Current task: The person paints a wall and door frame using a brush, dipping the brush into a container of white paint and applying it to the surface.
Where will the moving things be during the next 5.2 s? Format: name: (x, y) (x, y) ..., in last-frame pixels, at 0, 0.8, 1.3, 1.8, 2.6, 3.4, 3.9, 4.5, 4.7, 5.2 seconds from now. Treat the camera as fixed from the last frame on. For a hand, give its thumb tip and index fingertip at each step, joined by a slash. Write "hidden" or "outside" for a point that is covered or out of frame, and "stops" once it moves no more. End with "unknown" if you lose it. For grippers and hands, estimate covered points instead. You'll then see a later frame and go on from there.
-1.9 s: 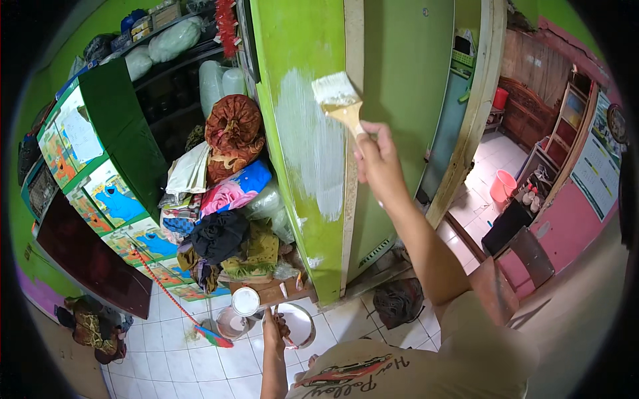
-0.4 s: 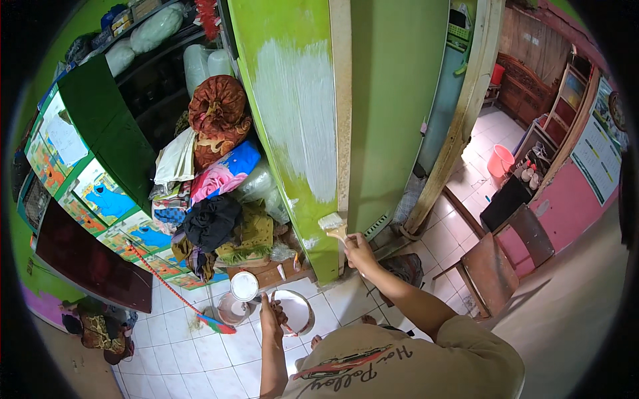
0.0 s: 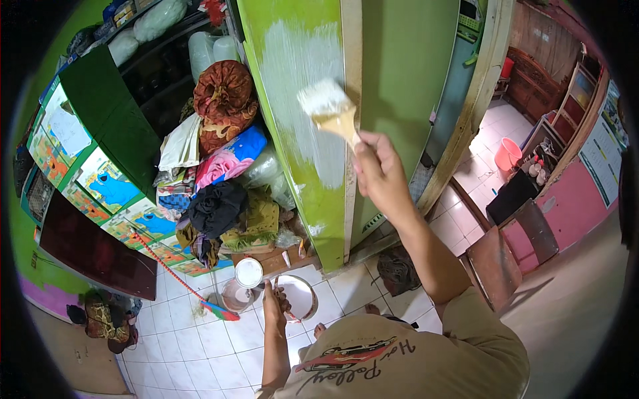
wooden paintbrush with red tip: (336, 119) (323, 191) (319, 170) (327, 223) (310, 168) (320, 169) (319, 196) (334, 202) (336, 208) (335, 178)
small bucket of white paint with handle: (294, 298) (290, 303) (286, 304) (277, 304) (271, 307) (268, 310) (269, 313) (273, 315) (273, 315) (282, 307)
left hand: (265, 281)/(280, 292) (265, 284)/(279, 295) (261, 286)/(273, 299) (258, 283)/(269, 296) (252, 287)/(260, 298) (246, 293)/(257, 302) (251, 292)/(262, 302) (251, 297)/(261, 307) (252, 296)/(262, 306) (252, 296)/(266, 304)
right hand: (359, 148)/(356, 142) (328, 196)/(328, 200) (329, 185)/(321, 193) (335, 232)/(329, 241) (317, 184)/(310, 195) (326, 183)/(321, 195) (326, 199)/(319, 208) (338, 215)/(334, 224) (345, 221)/(338, 232) (341, 194)/(336, 206)

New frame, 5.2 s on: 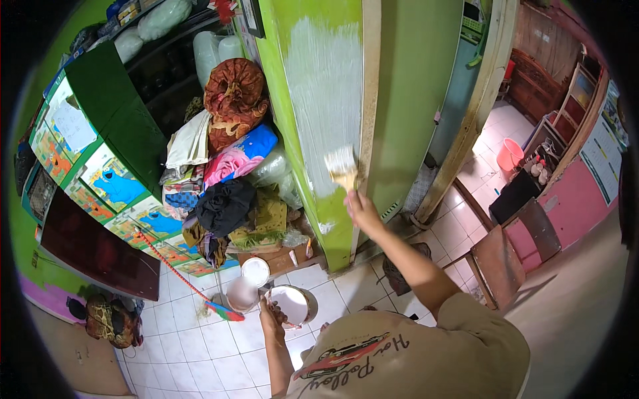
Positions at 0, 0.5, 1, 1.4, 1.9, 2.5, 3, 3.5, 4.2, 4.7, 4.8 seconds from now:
wooden paintbrush with red tip: (345, 177) (348, 205) (348, 193) (355, 242) (346, 259) (307, 262) (302, 271) (314, 266) (310, 270) (315, 269) (318, 270)
small bucket of white paint with handle: (292, 306) (292, 317) (293, 307) (303, 292) (312, 275) (310, 275) (306, 280) (305, 279) (308, 286) (301, 289) (298, 289)
left hand: (261, 296)/(275, 304) (263, 301)/(276, 308) (263, 294)/(278, 301) (272, 275)/(288, 284) (275, 252)/(304, 266) (275, 244)/(308, 261) (271, 250)/(304, 266) (267, 251)/(300, 263) (277, 254)/(306, 269) stops
right hand: (351, 191)/(346, 204) (354, 207)/(349, 218) (355, 205)/(351, 216) (364, 247)/(368, 249) (362, 262)/(362, 256) (317, 268)/(320, 267) (309, 277)/(306, 273) (323, 263)/(327, 260) (309, 275)/(310, 268) (318, 274)/(316, 271) (321, 272)/(319, 270)

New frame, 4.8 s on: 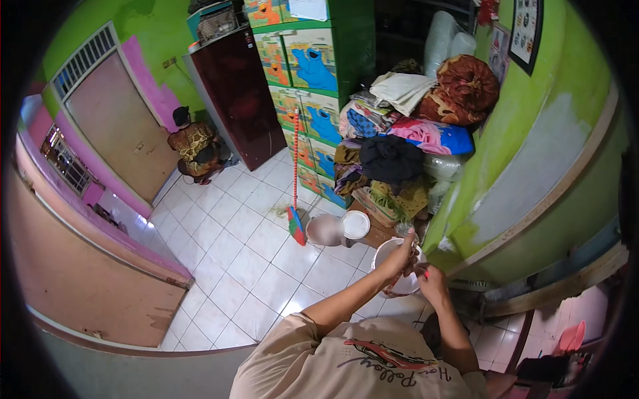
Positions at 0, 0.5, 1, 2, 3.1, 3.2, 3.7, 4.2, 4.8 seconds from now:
wooden paintbrush with red tip: (416, 269) (419, 270) (460, 268) (495, 224) (490, 219) (471, 234) (453, 249) (449, 253) (506, 200)
small bucket of white paint with handle: (398, 267) (394, 264) (396, 261) (375, 271) (369, 274) (370, 274) (364, 274) stops
left hand: (410, 229)/(416, 257) (404, 225)/(404, 253) (382, 223)/(394, 247) (363, 238)/(372, 260) (357, 243)/(364, 263) (357, 243)/(364, 263) (353, 242)/(361, 262) stops
right hand: (416, 273)/(416, 270) (433, 283)/(428, 284) (462, 289)/(460, 286) (491, 245)/(486, 241) (485, 238)/(477, 240) (467, 248)/(460, 251) (455, 253)/(446, 257) (452, 261)/(443, 264) (500, 224)/(489, 226)

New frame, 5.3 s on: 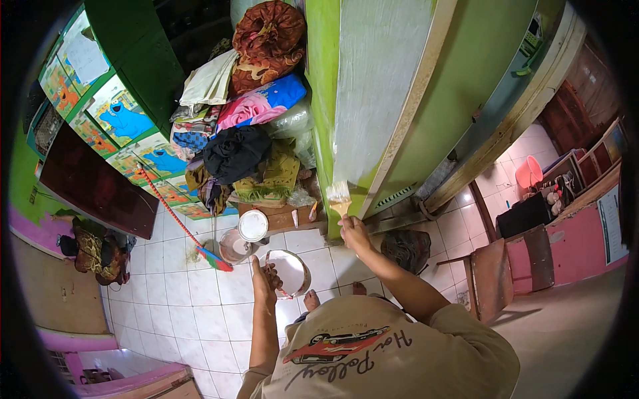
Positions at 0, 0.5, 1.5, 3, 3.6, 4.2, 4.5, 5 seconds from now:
wooden paintbrush with red tip: (340, 204) (359, 161) (377, 171) (378, 166) (373, 184) (365, 197) (364, 209) (421, 113)
small bucket of white paint with handle: (286, 273) (284, 276) (290, 273) (295, 271) (293, 271) (290, 272) (284, 274) (274, 279)
right hand: (344, 214)/(340, 223) (372, 177)/(360, 190) (385, 183)/(377, 195) (384, 180)/(378, 191) (380, 188)/(375, 197) (372, 203)/(367, 216) (372, 211)/(367, 223) (435, 139)/(418, 150)

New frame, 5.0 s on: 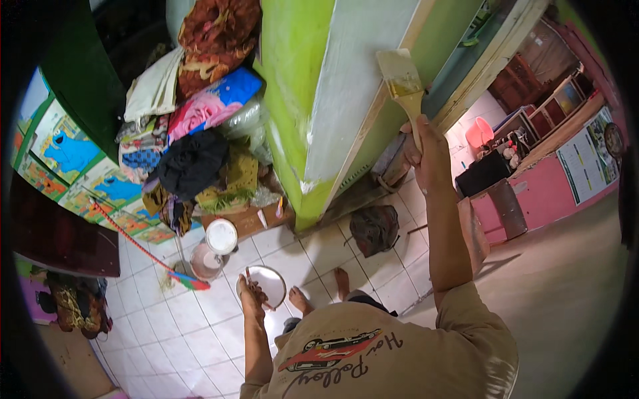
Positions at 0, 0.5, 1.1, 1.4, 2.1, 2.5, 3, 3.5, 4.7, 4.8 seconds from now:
wooden paintbrush with red tip: (406, 94) (350, 183) (335, 228) (315, 225) (269, 240) (267, 243) (273, 240) (300, 208) hidden hidden
small bucket of white paint with handle: (264, 287) (266, 281) (275, 257) (274, 248) (279, 265) (280, 266) (279, 266) (257, 250) (260, 284) (261, 283)
left hand: (239, 275)/(255, 283) (239, 264)/(255, 274) (233, 232)/(270, 242) (227, 214)/(270, 228) (226, 227)/(273, 241) (223, 230)/(269, 254) (214, 238)/(262, 241) (189, 236)/(228, 225) (220, 271)/(244, 273) (223, 269)/(247, 273)
right hand: (424, 119)/(405, 130) (362, 193)/(358, 203) (361, 230)/(351, 223) (337, 221)/(330, 216) (268, 249)/(269, 248) (264, 254)/(257, 250) (274, 229)/(282, 225) (324, 187)/(318, 197) unknown

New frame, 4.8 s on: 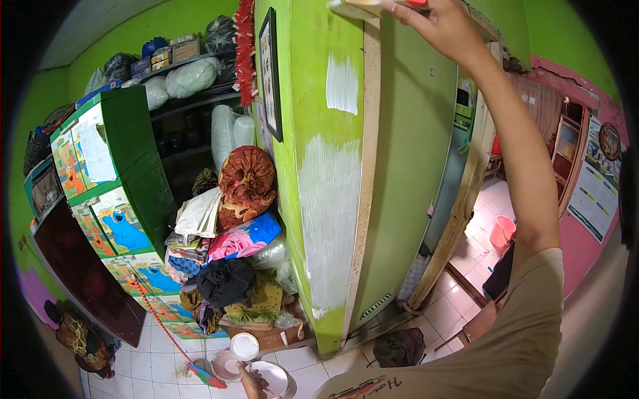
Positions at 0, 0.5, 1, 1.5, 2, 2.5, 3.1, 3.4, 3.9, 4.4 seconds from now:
wooden paintbrush with red tip: (366, 7) (357, 143) (360, 150) (359, 16) (355, 205) (375, 46) (358, 196) (366, 86) outside (373, 4)
small bucket of white paint with handle: (268, 380) (270, 376) (277, 373) (277, 377) (279, 374) (281, 376) (273, 383) hidden hidden hidden
left hand: (236, 362)/(256, 371) (241, 356)/(258, 368) (248, 353)/(264, 366) (248, 356)/(264, 369) (250, 353)/(266, 366) (253, 355)/(270, 367) (250, 378)/(262, 389) (243, 389)/(256, 396) outside outside
right hand: (394, 7)/(385, 2) (377, 174)/(372, 152) (384, 160)/(377, 146) (378, 34)/(375, 19) (372, 227)/(368, 211) (393, 54)/(391, 39) (379, 211)/(373, 196) (388, 94)/(380, 80) outside (396, 25)/(389, 8)

